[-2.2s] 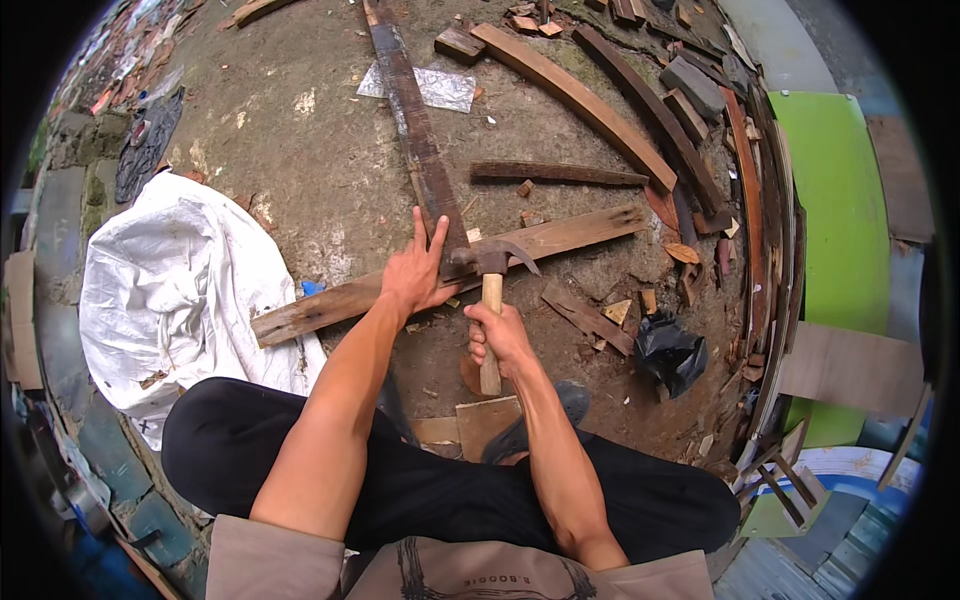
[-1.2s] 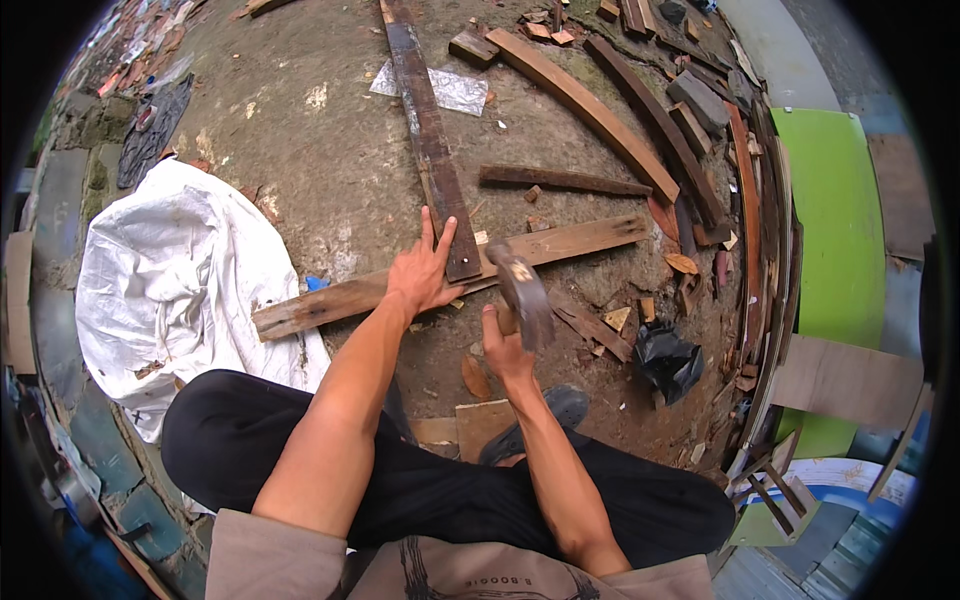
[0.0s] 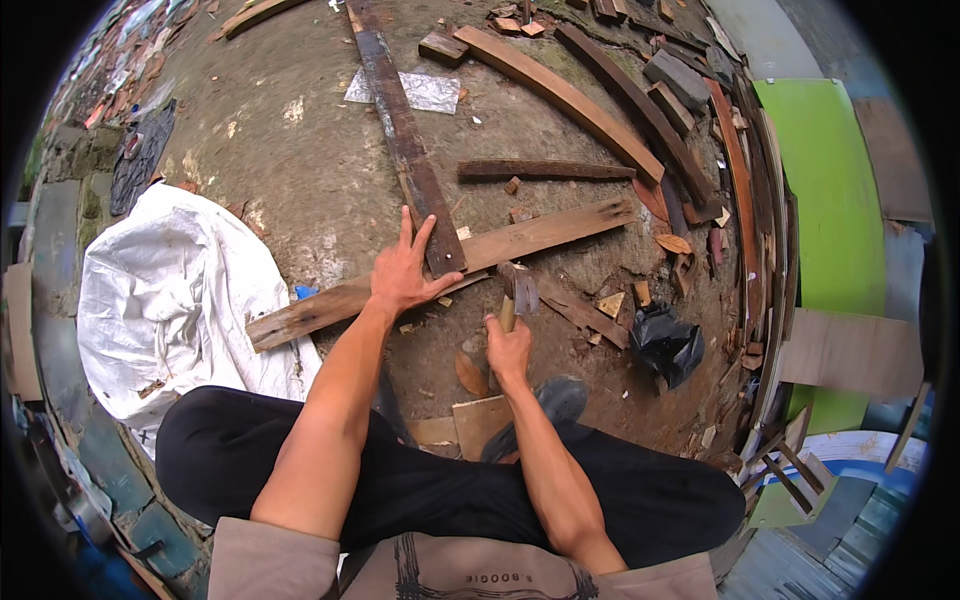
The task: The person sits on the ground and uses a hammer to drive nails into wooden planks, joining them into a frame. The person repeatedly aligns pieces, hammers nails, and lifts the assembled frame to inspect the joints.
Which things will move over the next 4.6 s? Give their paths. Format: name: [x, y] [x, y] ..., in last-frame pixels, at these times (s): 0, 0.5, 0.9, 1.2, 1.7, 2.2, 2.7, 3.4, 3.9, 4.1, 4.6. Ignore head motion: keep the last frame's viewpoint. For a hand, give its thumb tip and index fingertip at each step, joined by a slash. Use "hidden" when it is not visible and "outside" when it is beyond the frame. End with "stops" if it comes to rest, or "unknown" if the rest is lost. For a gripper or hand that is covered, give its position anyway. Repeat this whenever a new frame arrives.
claw hammer with wooden handle: [510, 307] [518, 324] [516, 321] [535, 325] [531, 336] stops
short dark wooden stick: [546, 169] [546, 169] [546, 169] [546, 169] [546, 169] [542, 180] [539, 202] [539, 210] stops
left hand: [454, 277]/[424, 207] [451, 220]/[403, 230] [445, 225]/[407, 229] [415, 207]/[393, 220] [419, 217]/[404, 236] [416, 222]/[399, 246] [419, 217]/[396, 236] [420, 217]/[394, 230] [420, 217]/[395, 233] [421, 216]/[396, 236] [420, 217]/[401, 241]
right hand: [490, 316]/[493, 324] [498, 326]/[502, 333] [492, 323]/[498, 328] [516, 321]/[539, 304] [592, 216]/[595, 204] [553, 186]/[538, 166] [549, 211]/[533, 186] [548, 219]/[534, 201] [524, 215]/[525, 211] [524, 216]/[526, 212] [513, 221]/[518, 212]

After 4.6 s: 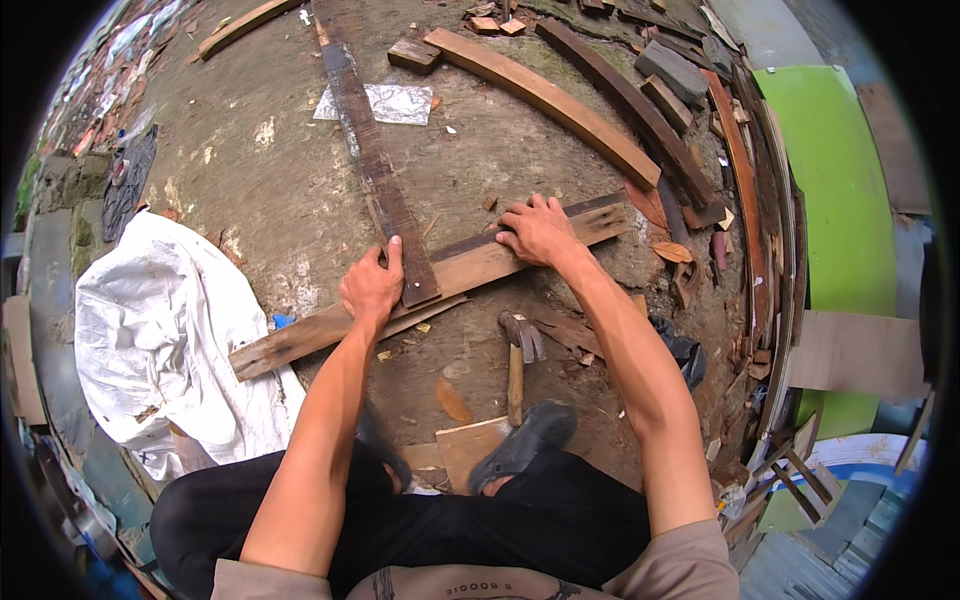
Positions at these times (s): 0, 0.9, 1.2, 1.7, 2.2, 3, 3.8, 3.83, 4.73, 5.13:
short dark wooden stick: [525, 223] [545, 211] [545, 211] [545, 211] [545, 211] [540, 214] [528, 228] stops
left hand: [397, 238]/[382, 262] [410, 229]/[392, 259] [420, 233]/[392, 253] [420, 234]/[396, 258] [417, 234]/[384, 255] [425, 252]/[387, 262] stops
right hand: [499, 237]/[505, 227] [447, 277]/[439, 295] [444, 276]/[442, 281] [432, 293]/[445, 278] [500, 249]/[506, 243] [552, 216]/[542, 200] [524, 229]/[521, 221] [523, 228]/[521, 220] [502, 232]/[515, 221] [501, 233]/[515, 219]

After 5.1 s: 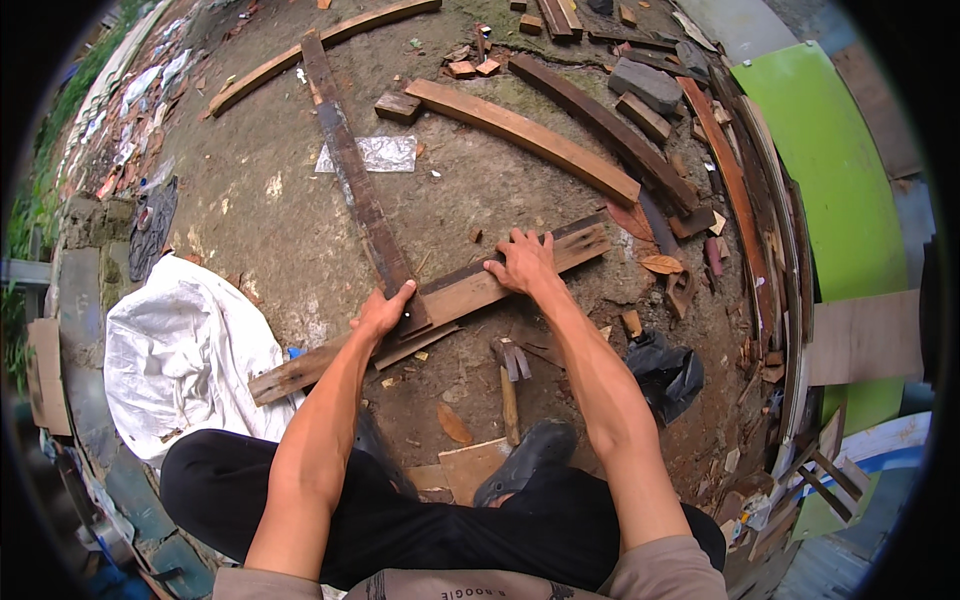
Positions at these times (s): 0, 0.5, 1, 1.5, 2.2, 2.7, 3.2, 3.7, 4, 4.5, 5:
short dark wooden stick: [511, 252] [513, 251] [511, 252] [515, 231] [507, 235] stops
left hand: [414, 283]/[383, 295] [412, 284]/[383, 298] [413, 285]/[384, 297] [419, 284]/[388, 302] [432, 274]/[406, 295] [432, 284]/[413, 297] [431, 278]/[414, 299] [395, 332]/[370, 301] [405, 361]/[380, 309] stops
right hand: [488, 264]/[502, 250] [487, 264]/[499, 247] [487, 263]/[497, 244] [495, 243]/[505, 228] [406, 336]/[442, 314] [402, 328]/[437, 299] [402, 326]/[441, 299] [405, 327]/[440, 304] stops

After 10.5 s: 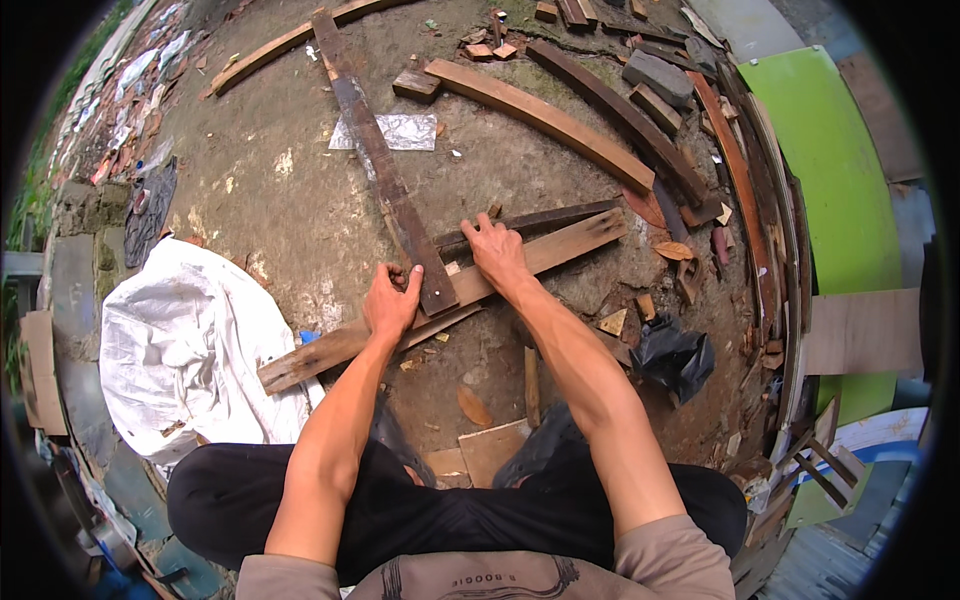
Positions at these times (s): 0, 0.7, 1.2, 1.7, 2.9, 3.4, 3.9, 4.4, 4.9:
short dark wooden stick: [526, 225] [535, 226] [534, 230] [532, 235] [552, 218] stops
left hand: [418, 270]/[398, 274] [418, 266]/[396, 266] [418, 266]/[398, 267] [421, 264]/[403, 274] [444, 257]/[402, 264] stops
right hand: [478, 241]/[472, 228] [484, 251]/[477, 240] [485, 259]/[479, 245] [486, 262]/[480, 250] [466, 305]/[451, 265] stops

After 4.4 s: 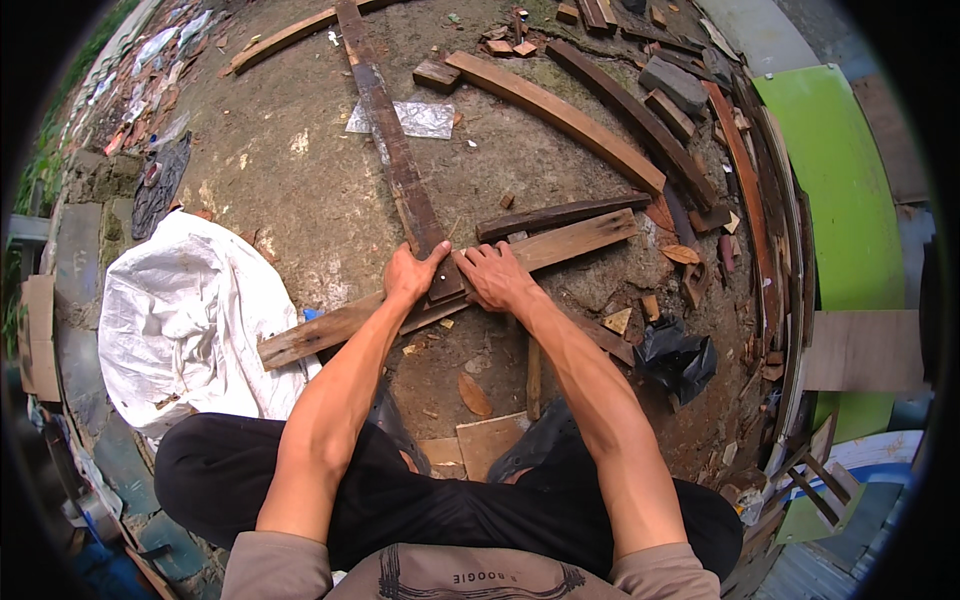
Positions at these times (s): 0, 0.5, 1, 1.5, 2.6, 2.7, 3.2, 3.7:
short dark wooden stick: [564, 213] [564, 213] [564, 213] [564, 213] [548, 226] stops
right hand: [473, 292]/[459, 252] [477, 289]/[456, 252] [472, 293]/[453, 250] [470, 293]/[455, 250] [479, 248]/[476, 239] stops

